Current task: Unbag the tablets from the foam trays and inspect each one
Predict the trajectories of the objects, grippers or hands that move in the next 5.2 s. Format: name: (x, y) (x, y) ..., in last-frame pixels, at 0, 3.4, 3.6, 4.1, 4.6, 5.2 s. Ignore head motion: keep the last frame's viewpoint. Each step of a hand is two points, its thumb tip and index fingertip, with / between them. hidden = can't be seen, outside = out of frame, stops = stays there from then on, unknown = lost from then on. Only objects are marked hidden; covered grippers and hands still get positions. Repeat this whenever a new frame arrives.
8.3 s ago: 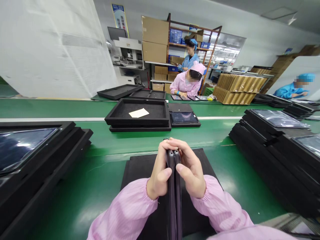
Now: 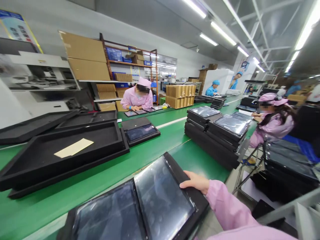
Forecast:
black foam tray: (140, 212) (144, 227) stops
dark gray tablet: (107, 219) outside stops
dark gray tablet: (162, 197) (168, 206) stops
clear plastic film with label: (107, 219) outside outside outside outside outside
right hand: (180, 191)/(178, 180) (189, 141)/(187, 133) (153, 185)/(148, 180) (115, 212)/(111, 221) (136, 223)/(151, 221) (119, 214)/(128, 214)

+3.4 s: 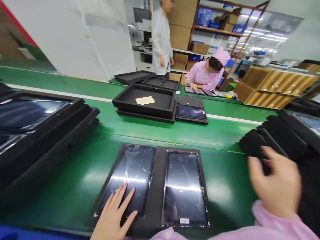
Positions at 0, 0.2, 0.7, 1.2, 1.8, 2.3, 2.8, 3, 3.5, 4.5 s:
clear plastic film with label: (131, 180) (131, 180) (129, 182) (128, 203) (127, 197) (132, 178) (108, 171) (107, 159) (110, 159) (129, 179)
left hand: (132, 211)/(133, 191) (117, 207)/(115, 186) (107, 213)/(106, 183) (107, 219)/(109, 181) (106, 214)/(110, 177) (124, 167)/(119, 146) (126, 168)/(125, 146) (125, 168)/(124, 146) (125, 167)/(124, 146) (159, 215)/(165, 192)
right hand: (249, 160)/(252, 147) (177, 166)/(176, 158) (147, 159)/(143, 162) (153, 189)/(163, 195) (146, 169)/(151, 173) (150, 153)/(148, 146) (125, 143)/(121, 141) (139, 141)/(135, 138) (144, 141)/(138, 139) (199, 190)/(199, 181)

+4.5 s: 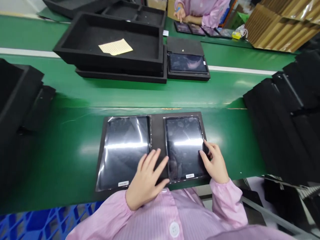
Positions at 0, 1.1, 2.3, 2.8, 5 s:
dark gray tablet: (125, 151) (125, 151) (125, 151) (125, 151) (126, 142)
dark gray tablet: (186, 147) (186, 147) (186, 147) (183, 147) (152, 122)
clear plastic film with label: (125, 151) (125, 151) (125, 151) (125, 151) (119, 148)
left hand: (166, 176)/(168, 158) (168, 172)/(172, 165) (170, 164)/(166, 145) (163, 155)/(162, 140) unknown
right hand: (202, 150)/(201, 141) (210, 153)/(201, 159) (202, 146)/(203, 143) (196, 144)/(202, 140) (134, 164)/(132, 119)

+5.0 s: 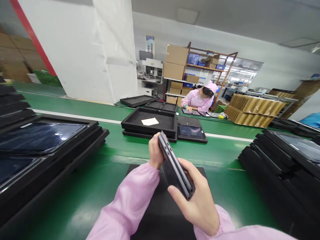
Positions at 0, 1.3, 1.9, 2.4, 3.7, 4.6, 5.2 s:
dark gray tablet: (173, 170) (174, 163) (175, 161) (173, 158) (176, 163) (179, 167) (180, 170)
dark gray tablet: (178, 165) (179, 162) (180, 160) (177, 157) (181, 162) (184, 167) (185, 169)
clear plastic film with label: (170, 172) (173, 163) (173, 162) (171, 160) (174, 163) (176, 167) (178, 170)
right hand: (171, 185)/(173, 162) (180, 158)/(180, 154) (177, 159)/(180, 152) (176, 172)/(175, 146) (182, 187)/(176, 150) (184, 174)/(181, 157) (179, 175)/(183, 160)

